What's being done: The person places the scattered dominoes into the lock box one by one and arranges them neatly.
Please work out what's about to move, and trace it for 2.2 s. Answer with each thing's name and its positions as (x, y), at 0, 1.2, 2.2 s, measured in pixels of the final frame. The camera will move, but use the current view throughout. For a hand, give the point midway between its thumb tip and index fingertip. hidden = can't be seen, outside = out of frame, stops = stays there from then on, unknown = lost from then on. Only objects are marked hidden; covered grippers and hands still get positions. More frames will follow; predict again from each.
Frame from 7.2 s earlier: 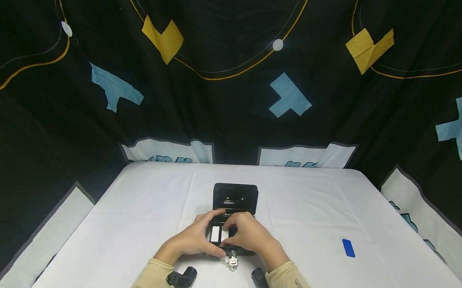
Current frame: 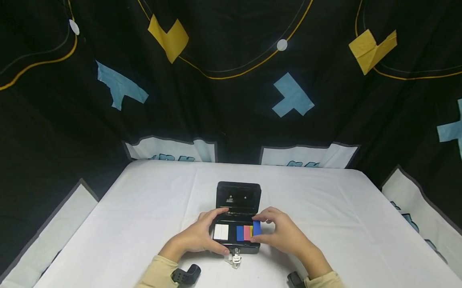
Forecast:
blue domino: (257, 228) (231, 232) (231, 232)
right hand: (246, 228) (223, 233) (223, 234)

